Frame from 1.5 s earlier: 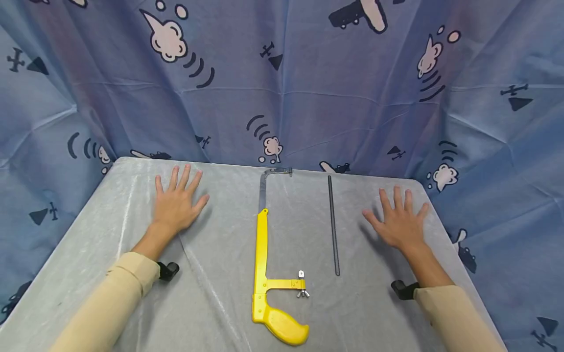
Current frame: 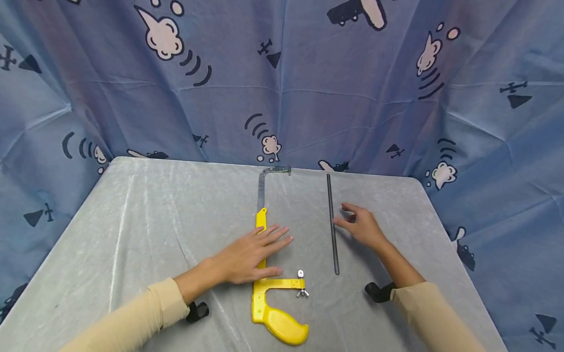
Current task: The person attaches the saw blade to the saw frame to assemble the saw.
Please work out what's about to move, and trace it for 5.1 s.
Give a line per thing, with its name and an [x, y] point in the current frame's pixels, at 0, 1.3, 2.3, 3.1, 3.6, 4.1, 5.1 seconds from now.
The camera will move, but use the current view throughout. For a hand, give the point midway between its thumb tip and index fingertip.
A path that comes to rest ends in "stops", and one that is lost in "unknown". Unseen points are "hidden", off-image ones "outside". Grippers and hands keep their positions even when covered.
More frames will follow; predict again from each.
thin metal saw blade: [332, 224] [332, 224] [331, 223] [329, 223] [329, 222] [326, 221] [315, 219]
left hand: [296, 253] [298, 285] stops
right hand: [347, 211] [341, 216] [338, 215] [337, 214] [336, 215] [334, 214] [323, 211]

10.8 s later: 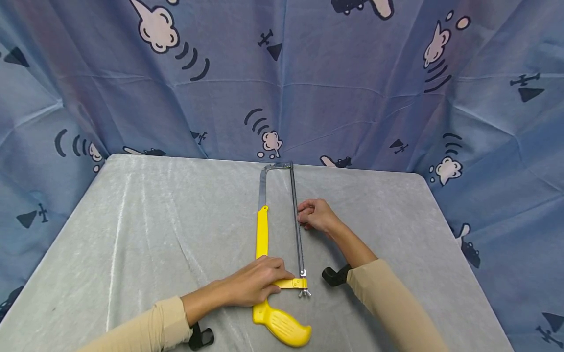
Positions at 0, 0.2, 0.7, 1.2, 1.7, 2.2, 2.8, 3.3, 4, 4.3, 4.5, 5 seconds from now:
right hand: [308, 215] [308, 215] [309, 215] [308, 214] [310, 215] [309, 216] [309, 216] [308, 216] [310, 218] [308, 227] [309, 240] [310, 271]

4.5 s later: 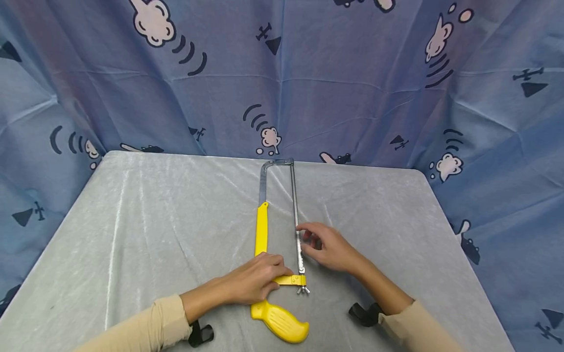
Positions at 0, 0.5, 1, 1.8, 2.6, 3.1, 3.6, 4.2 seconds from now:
right hand: [308, 237] [310, 268] [308, 277] stops

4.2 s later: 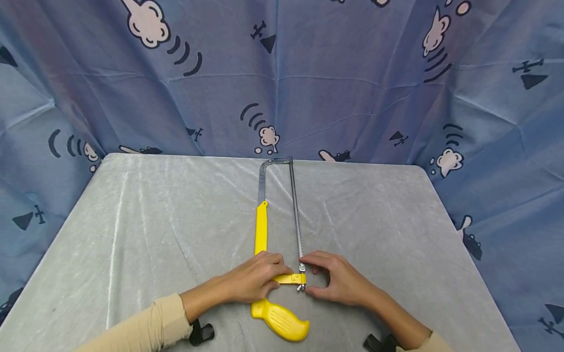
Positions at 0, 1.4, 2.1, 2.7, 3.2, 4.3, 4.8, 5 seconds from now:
right hand: [312, 275] [314, 291] stops

